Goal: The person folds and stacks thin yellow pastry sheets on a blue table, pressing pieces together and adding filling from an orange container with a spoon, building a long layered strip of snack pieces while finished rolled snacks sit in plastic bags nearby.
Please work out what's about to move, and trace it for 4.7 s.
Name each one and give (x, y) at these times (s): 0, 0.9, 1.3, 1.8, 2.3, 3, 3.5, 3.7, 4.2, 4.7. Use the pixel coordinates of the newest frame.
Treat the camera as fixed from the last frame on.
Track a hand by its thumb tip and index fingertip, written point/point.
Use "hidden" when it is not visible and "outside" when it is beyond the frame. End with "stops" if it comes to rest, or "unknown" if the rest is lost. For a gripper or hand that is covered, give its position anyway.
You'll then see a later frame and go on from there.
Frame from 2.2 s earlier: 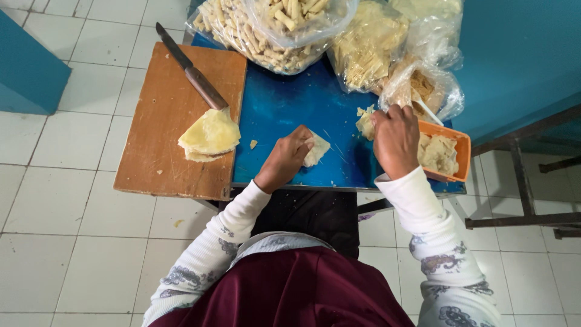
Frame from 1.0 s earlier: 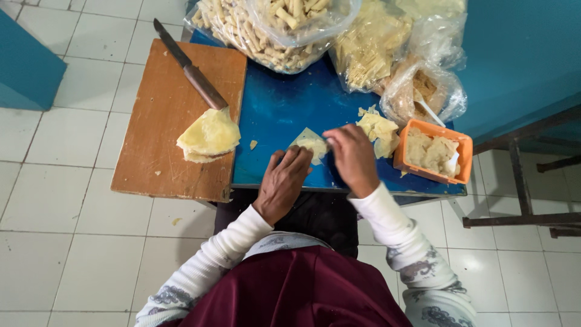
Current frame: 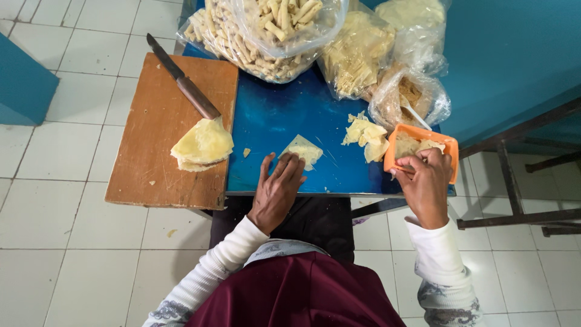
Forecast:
white plastic spoon: (413, 113) (413, 113) (413, 113) (413, 113) (413, 113) (416, 115) (418, 117) (416, 117) (415, 116) (344, 128)
left hand: (304, 177)/(302, 159) (306, 179)/(303, 159) (304, 181)/(303, 161) (303, 194)/(296, 172) (305, 183)/(298, 164) (306, 179)/(300, 162) (304, 179)/(299, 163) (304, 179)/(299, 163) (304, 179)/(299, 162) (288, 166)/(289, 157)
right hand: (390, 173)/(400, 163) (325, 145)/(307, 129) (316, 151)/(293, 136) (317, 162)/(294, 145) (320, 155)/(296, 139) (405, 108)/(410, 108) (418, 110)/(414, 111) (412, 113)/(413, 112) (413, 113)/(413, 111) (352, 130)/(349, 126)

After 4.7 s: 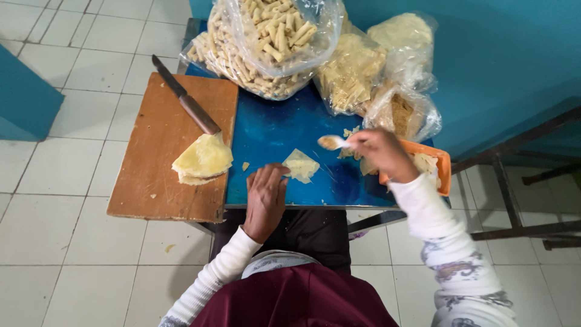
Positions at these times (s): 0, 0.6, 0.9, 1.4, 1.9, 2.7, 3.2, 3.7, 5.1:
white plastic spoon: (340, 143) (313, 164) (326, 156) (367, 142) (407, 128) stops
thin pastry wrapper: (300, 166) (300, 166) (300, 166) (302, 166) (304, 165) (300, 163) (300, 162) (298, 159) (292, 152)
left hand: (286, 179)/(287, 170) (283, 168)/(280, 170) (283, 165)/(281, 166) (297, 165)/(288, 160) (307, 178)/(311, 161) (304, 186)/(297, 164) (295, 158)/(294, 157) (298, 167)/(294, 163) (288, 164)/(283, 155)
right hand: (348, 144)/(345, 140) (323, 168)/(320, 163) (336, 160)/(334, 155) (381, 121)/(377, 117) (319, 164)/(322, 161) (311, 166)/(312, 163) (307, 162)/(304, 157) (302, 169)/(304, 163) (311, 160)/(297, 143)

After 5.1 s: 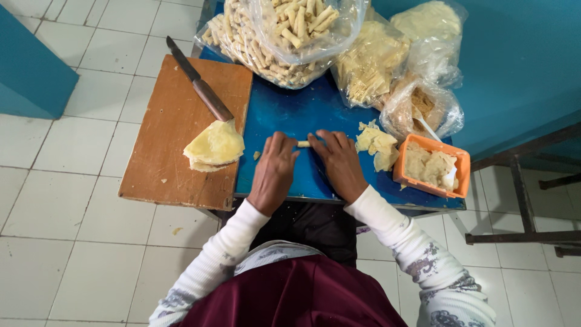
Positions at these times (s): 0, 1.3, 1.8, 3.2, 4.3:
stack of yellow pastry sheets: (214, 145) (218, 145) (251, 153) (294, 161) (290, 177)
torn pastry sheet: hidden hidden (287, 150) (381, 143) (381, 143)
thin pastry wrapper: hidden hidden hidden (333, 139) (319, 138)
left hand: (299, 155)/(294, 145) (217, 153)/(198, 140) (244, 152)/(233, 143) (278, 154)/(283, 165) (276, 169)/(290, 156)
right hand: (322, 152)/(309, 134) (224, 147)/(236, 136) (297, 142)/(295, 139) (345, 135)/(346, 133) (332, 155)/(323, 148)

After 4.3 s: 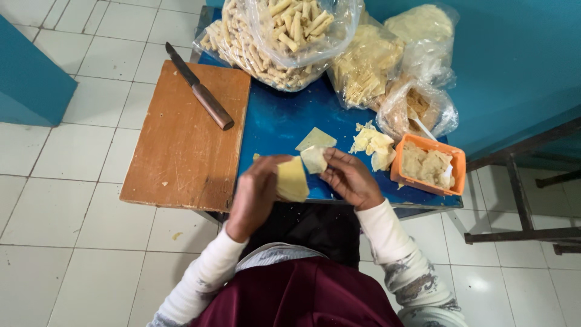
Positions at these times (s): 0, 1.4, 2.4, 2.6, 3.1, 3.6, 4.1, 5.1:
stack of yellow pastry sheets: (290, 179) (203, 155) stops
thin pastry wrapper: (314, 160) (313, 170) (312, 155) (318, 130) (316, 143) stops
left hand: (275, 171)/(288, 158) (310, 164)/(307, 167) (310, 161)/(309, 144) (308, 135)/(308, 129) (305, 158)/(310, 152) (309, 158)/(310, 153) (316, 166)/(315, 152) (319, 169)/(316, 151)
right hand: (330, 156)/(321, 150) (321, 165)/(328, 160) (331, 146)/(327, 146) (332, 125)/(329, 125) (329, 148)/(327, 144) (332, 147)/(325, 142) (391, 171)/(392, 152) (390, 178)/(399, 174)

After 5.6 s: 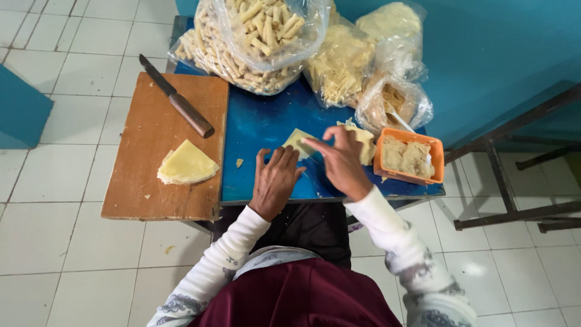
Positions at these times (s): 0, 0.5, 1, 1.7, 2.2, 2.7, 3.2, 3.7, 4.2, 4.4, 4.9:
white plastic spoon: (399, 120) (399, 120) (399, 120) (399, 120) (399, 120) (401, 120) (402, 113) (404, 116) (329, 137) (313, 147) (315, 145)
left hand: (304, 169)/(297, 150) (305, 170)/(297, 154) (305, 169)/(297, 153) (302, 172)/(296, 155) (302, 170)/(296, 154) (301, 168)/(295, 153) (300, 169)/(295, 155) (301, 170)/(297, 157) (284, 156)/(275, 148) (287, 156)/(277, 150) (285, 147)/(282, 147)
right hand: (325, 149)/(303, 138) (324, 147)/(299, 136) (326, 136)/(303, 125) (408, 207)/(398, 170) (422, 196)/(419, 168) (404, 114)/(405, 109) (406, 111)/(404, 109) (401, 114)/(399, 110) (333, 137)/(330, 133) (320, 145)/(319, 143) (326, 148)/(322, 145)

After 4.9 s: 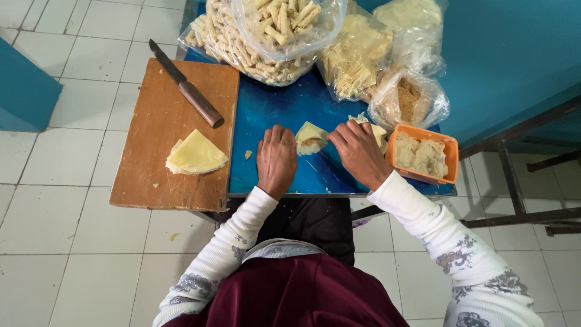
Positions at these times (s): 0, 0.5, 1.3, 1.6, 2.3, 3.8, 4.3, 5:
white plastic spoon: (324, 139) (420, 99) (418, 121) stops
thin pastry wrapper: (310, 139) (310, 139) (311, 138) (310, 138) (309, 136) (308, 135) (308, 133) (307, 124)
left hand: (294, 140)/(290, 139) (296, 143)/(293, 134) (297, 139)/(296, 140) (297, 140)/(298, 128) (311, 156)/(307, 139) (305, 132)/(304, 131) (305, 132)/(303, 130) (296, 152)/(303, 137)
right hand: (335, 143)/(331, 139) (430, 92)/(427, 101) (325, 143)/(330, 141) (323, 140)/(326, 136) (316, 141)/(318, 138) (308, 140)/(311, 131) (311, 137)/(308, 130) (324, 121)/(299, 92)

